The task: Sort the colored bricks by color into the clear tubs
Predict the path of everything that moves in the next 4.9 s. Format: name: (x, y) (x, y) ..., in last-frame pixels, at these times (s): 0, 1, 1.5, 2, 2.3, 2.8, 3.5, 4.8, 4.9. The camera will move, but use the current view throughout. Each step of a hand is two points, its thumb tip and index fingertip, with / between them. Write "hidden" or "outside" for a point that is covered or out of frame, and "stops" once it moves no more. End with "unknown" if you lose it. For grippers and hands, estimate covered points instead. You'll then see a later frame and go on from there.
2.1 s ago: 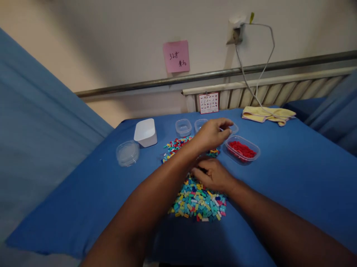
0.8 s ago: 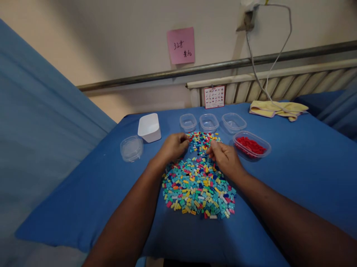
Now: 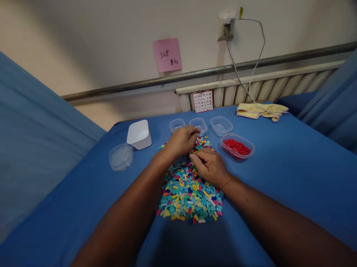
pile of mixed colored bricks: (190, 184) (190, 185) (189, 184) (185, 177) (188, 181) (191, 184) stops
left hand: (198, 135)/(202, 134) (184, 163)/(186, 151) (179, 177)/(176, 160) (191, 214)/(189, 182) (181, 186)/(183, 179) (183, 166)/(187, 165) (186, 169)/(189, 167) (194, 163)/(190, 163) (187, 158)/(186, 159)
right hand: (192, 156)/(195, 166) (178, 166)/(182, 149) (190, 181)/(190, 161) (190, 217)/(183, 182) (194, 198)/(187, 181) (207, 164)/(202, 162) (201, 162)/(202, 164) (195, 167)/(193, 165) (202, 160)/(200, 160)

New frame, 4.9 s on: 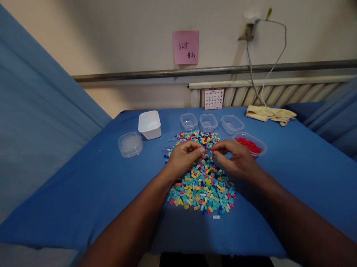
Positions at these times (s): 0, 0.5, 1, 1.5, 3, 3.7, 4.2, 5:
left hand: (204, 147)/(201, 149) (179, 146)/(183, 143) (175, 149)/(181, 146) (176, 153)/(179, 154) (177, 157)/(182, 156) (209, 157)/(206, 157) (179, 143)/(180, 144) (182, 151)/(183, 151)
right hand: (218, 152)/(215, 151) (243, 141)/(240, 137) (201, 186)/(192, 170) (205, 173)/(198, 169) (205, 175)/(198, 172) (207, 159)/(204, 156) (208, 156)/(209, 155) (247, 139)/(246, 137)

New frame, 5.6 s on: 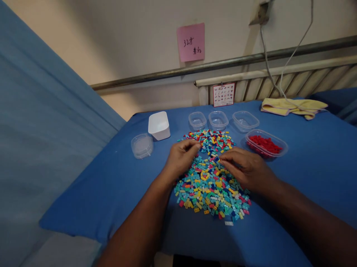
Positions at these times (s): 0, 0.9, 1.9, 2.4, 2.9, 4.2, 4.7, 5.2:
left hand: (199, 146)/(199, 148) (192, 152)/(195, 149) (221, 165)/(228, 159) (190, 147)/(192, 143) (187, 149)/(190, 147) (192, 152)/(194, 153) (188, 151)/(192, 150) (189, 153)/(191, 155)
right hand: (222, 163)/(218, 162) (218, 170)/(215, 171) (221, 158)/(221, 163) (261, 133)/(260, 132) (262, 139)/(262, 137) (232, 158)/(228, 159) (229, 163)/(226, 165) (226, 167)/(223, 168)

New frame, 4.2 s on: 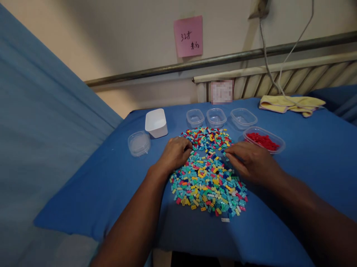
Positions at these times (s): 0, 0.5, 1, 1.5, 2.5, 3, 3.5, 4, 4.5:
left hand: (189, 150)/(192, 151) (186, 149)/(189, 148) (187, 151)/(189, 153) (220, 161)/(216, 158) (178, 137)/(186, 133) (178, 136)/(185, 135) (182, 134)/(184, 134) (185, 132)/(189, 132) (184, 133)/(186, 132)
right hand: (229, 156)/(226, 157) (226, 161)/(223, 162) (223, 165)/(220, 165) (219, 160)/(214, 159) (224, 155)/(219, 155) (223, 149)/(219, 150) stops

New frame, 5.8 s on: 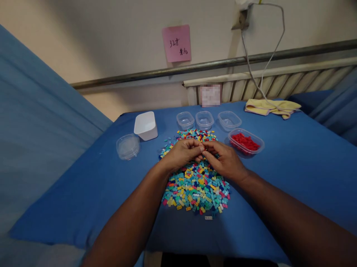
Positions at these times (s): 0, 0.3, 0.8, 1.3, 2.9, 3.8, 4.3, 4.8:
small red brick: hidden hidden hidden hidden hidden hidden (211, 149) (241, 139)
left hand: (207, 148)/(202, 151) (205, 150)/(202, 151) (207, 157)/(207, 150) (202, 163)/(207, 147) unknown
right hand: (205, 152)/(201, 146) (205, 154)/(201, 152) (203, 159)/(199, 158) (204, 162)/(196, 161) (213, 151)/(208, 149) (214, 147)/(210, 146) (214, 148)/(212, 149) (243, 138)/(242, 138)

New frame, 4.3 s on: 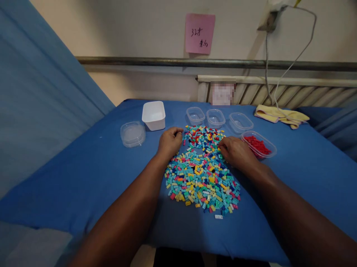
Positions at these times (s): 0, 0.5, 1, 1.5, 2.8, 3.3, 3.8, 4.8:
small red brick: (219, 148) (252, 140) hidden hidden hidden hidden hidden hidden
small red brick: hidden hidden hidden (201, 140) (214, 154) (212, 155) hidden hidden
left hand: (179, 134)/(183, 131) (193, 143)/(199, 140) (191, 147)/(197, 144) (198, 144)/(201, 142) (195, 138)/(197, 138) (192, 139)/(193, 139) (215, 150)/(216, 153) (217, 156)/(220, 148)
right hand: (222, 147)/(220, 148) (255, 140)/(252, 140) (222, 154)/(219, 151) (217, 159)/(212, 149) (219, 157)/(212, 153) (218, 158)/(211, 154) (223, 150)/(216, 146) (216, 155)/(212, 153)

